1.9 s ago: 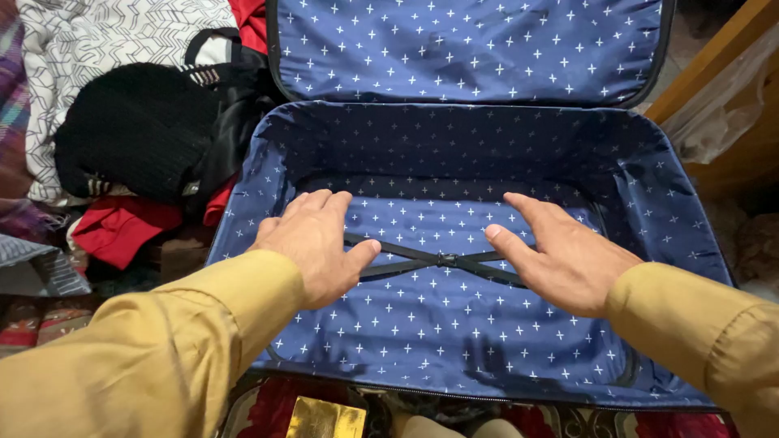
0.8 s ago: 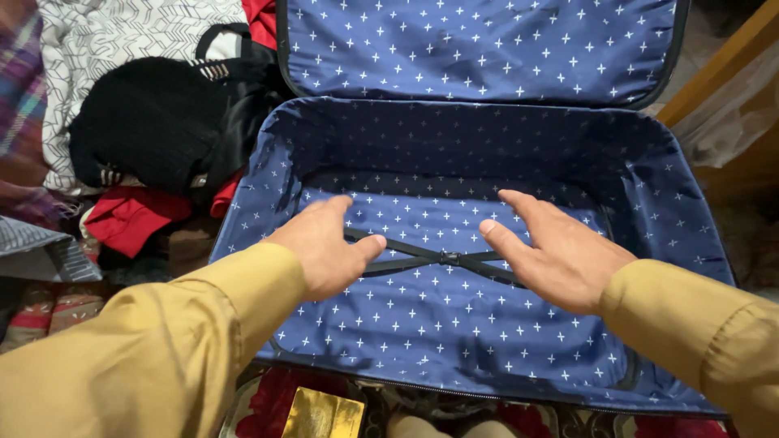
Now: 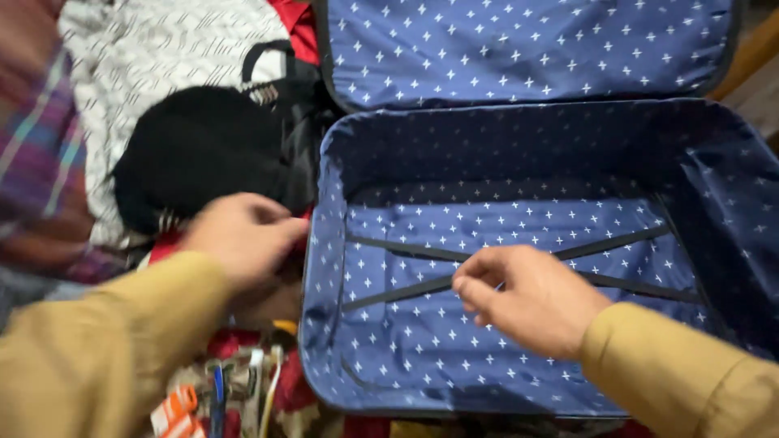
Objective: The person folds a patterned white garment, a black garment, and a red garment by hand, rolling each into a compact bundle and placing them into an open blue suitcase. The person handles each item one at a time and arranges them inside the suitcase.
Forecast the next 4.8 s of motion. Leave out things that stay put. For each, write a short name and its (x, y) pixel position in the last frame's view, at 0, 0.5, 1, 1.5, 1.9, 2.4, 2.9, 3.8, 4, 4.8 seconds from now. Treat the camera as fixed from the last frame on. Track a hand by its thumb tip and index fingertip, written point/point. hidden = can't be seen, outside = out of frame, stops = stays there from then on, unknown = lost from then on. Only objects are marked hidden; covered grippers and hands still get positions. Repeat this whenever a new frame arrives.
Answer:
black knit beanie with white stripes: (201, 156) (209, 168) (229, 161) (231, 291) (225, 305) (216, 322) (207, 341) hidden hidden hidden
white geometric-patterned shirt with black trim: (164, 58) (164, 58) (164, 58) (164, 58) (164, 58) (164, 58) (160, 96) (553, 293) (603, 361) (598, 334)
left hand: (303, 225)/(286, 226) (177, 158)/(137, 180) (258, 199)/(236, 194) (246, 249)/(211, 240) (211, 266)/(242, 246) (225, 274)/(243, 240) (224, 146)/(198, 140) (614, 234)/(589, 218) (664, 333)/(736, 220) (419, 345)/(414, 300)
right hand: (448, 281)/(455, 289) (345, 270)/(358, 267) (294, 223)/(333, 184) (302, 282)/(295, 254) (306, 265)/(308, 256) (309, 272)/(312, 263) (268, 236)/(286, 242) (647, 236)/(604, 237) (616, 374)/(587, 326) (755, 212)/(721, 216)

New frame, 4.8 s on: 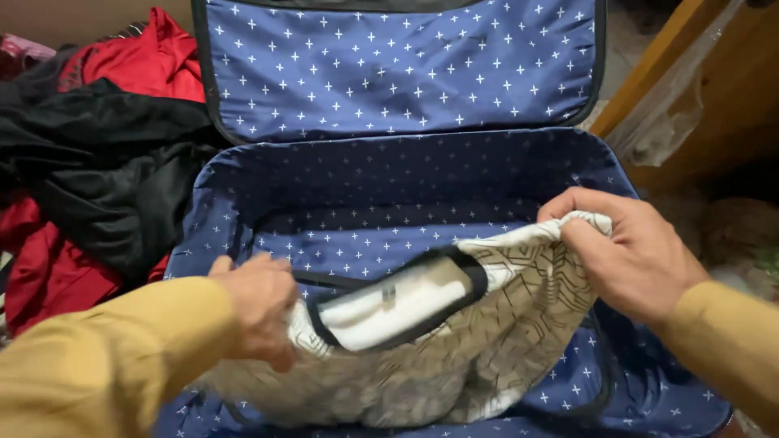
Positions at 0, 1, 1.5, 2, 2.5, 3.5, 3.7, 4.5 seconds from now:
white geometric-patterned shirt with black trim: (426, 344) (427, 322) (404, 337) (417, 303) (384, 322) (372, 283) (398, 287) (396, 315)
left hand: (286, 366)/(289, 322) (344, 358)/(359, 317) (292, 310)/(273, 293) (341, 243)/(330, 285) (374, 239)/(381, 258) (302, 129)/(362, 161) (321, 140)/(399, 182) (381, 225)/(335, 207)
right hand: (564, 228)/(544, 233) (491, 227)/(466, 241) (533, 281)/(545, 291) (518, 209)/(520, 223) (419, 242)/(407, 236) (422, 289)/(408, 288) (465, 254)/(485, 266) (439, 272)/(434, 255)

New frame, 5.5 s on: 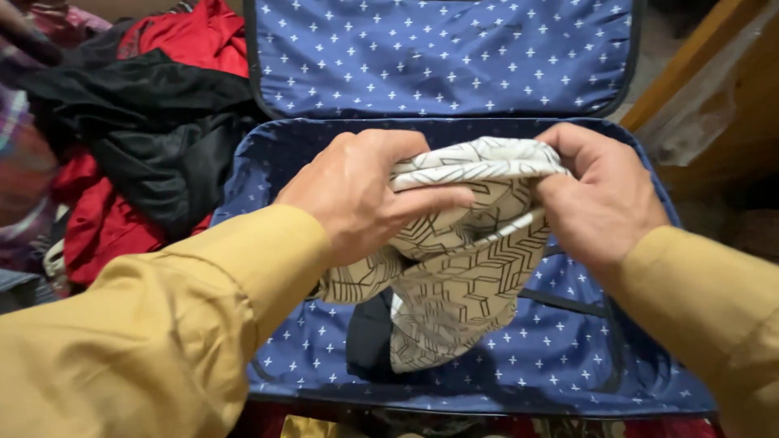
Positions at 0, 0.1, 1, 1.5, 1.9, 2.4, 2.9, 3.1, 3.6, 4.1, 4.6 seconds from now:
white geometric-patterned shirt with black trim: (453, 249) (452, 249) (441, 260) (459, 295) (439, 273) (401, 241) (417, 234) (398, 235) (410, 229) (416, 235) (468, 235)
left hand: (448, 199)/(424, 189) (454, 203)/(416, 193) (332, 220)/(339, 201) (413, 252)/(424, 251) (407, 184)/(403, 201) (392, 184)/(359, 162) (336, 196)/(323, 194) (358, 164)/(350, 172) (379, 120)/(410, 160) (389, 112)/(431, 150) (458, 185)/(413, 96)
right hand: (540, 181)/(518, 170) (551, 180)/(527, 170) (540, 239)/(532, 217) (473, 252)/(459, 251) (507, 252)/(509, 231) (530, 243)/(536, 210) (609, 189)/(593, 173) (561, 219)/(577, 188) (513, 254)/(533, 235) (425, 320)/(435, 182) (507, 211)/(481, 210)

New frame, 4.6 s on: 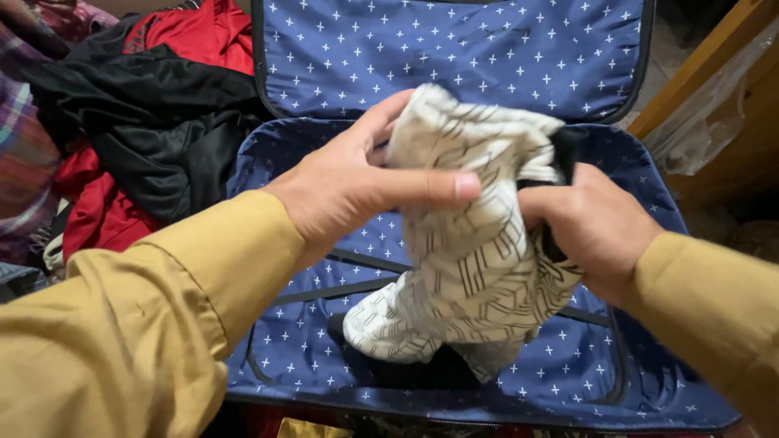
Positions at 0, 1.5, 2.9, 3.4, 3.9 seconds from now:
white geometric-patterned shirt with black trim: (469, 237) (411, 286) (421, 237) (429, 247) (436, 279)
left hand: (457, 187)/(417, 99) (426, 266)/(445, 259) (360, 217)/(364, 183) (312, 221)/(299, 179) (431, 250)/(434, 266)
right hand: (509, 214)/(483, 213) (481, 221)/(463, 219) (505, 295)/(518, 264) (522, 283)/(527, 257) (483, 327)/(453, 276)

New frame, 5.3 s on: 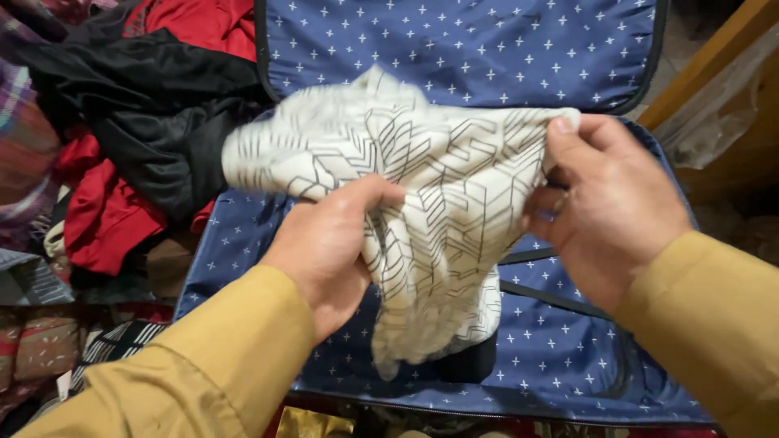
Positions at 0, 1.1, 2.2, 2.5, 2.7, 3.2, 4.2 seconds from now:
white geometric-patterned shirt with black trim: (420, 201) (435, 216) (406, 220) (422, 179) (453, 171) (397, 208) (415, 199)
left hand: (396, 185)/(412, 188) (402, 167)/(436, 156) (394, 178)/(435, 182) (355, 138)/(430, 121) (365, 138)/(437, 119) (345, 170)/(393, 153) (384, 115)/(422, 136)
right hand: (556, 118)/(534, 131) (505, 280)/(474, 249) (529, 188)/(542, 184) (501, 284)/(471, 387) (508, 232)/(416, 280) (581, 219)/(557, 223) (504, 231)/(471, 282)

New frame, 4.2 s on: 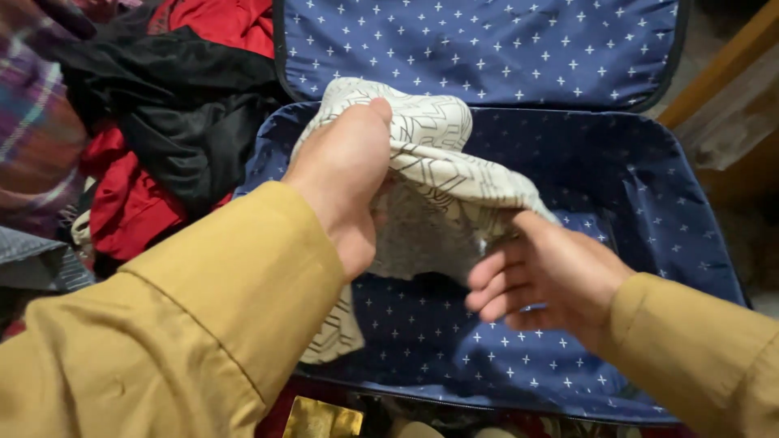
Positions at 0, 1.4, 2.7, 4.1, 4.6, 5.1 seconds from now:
white geometric-patterned shirt with black trim: (420, 189) (462, 195) (454, 252) (454, 252) (457, 247) (459, 243)
left hand: (388, 103)/(426, 124) (361, 147)/(398, 138) (377, 289)/(376, 308) (386, 210)/(365, 224) (404, 220)/(388, 238) (398, 199)/(394, 215)
right hand: (510, 221)/(477, 272) (553, 197)/(513, 193) (572, 289)/(557, 298) (495, 231)/(498, 222) (473, 229)/(477, 226) (480, 206)/(476, 224)

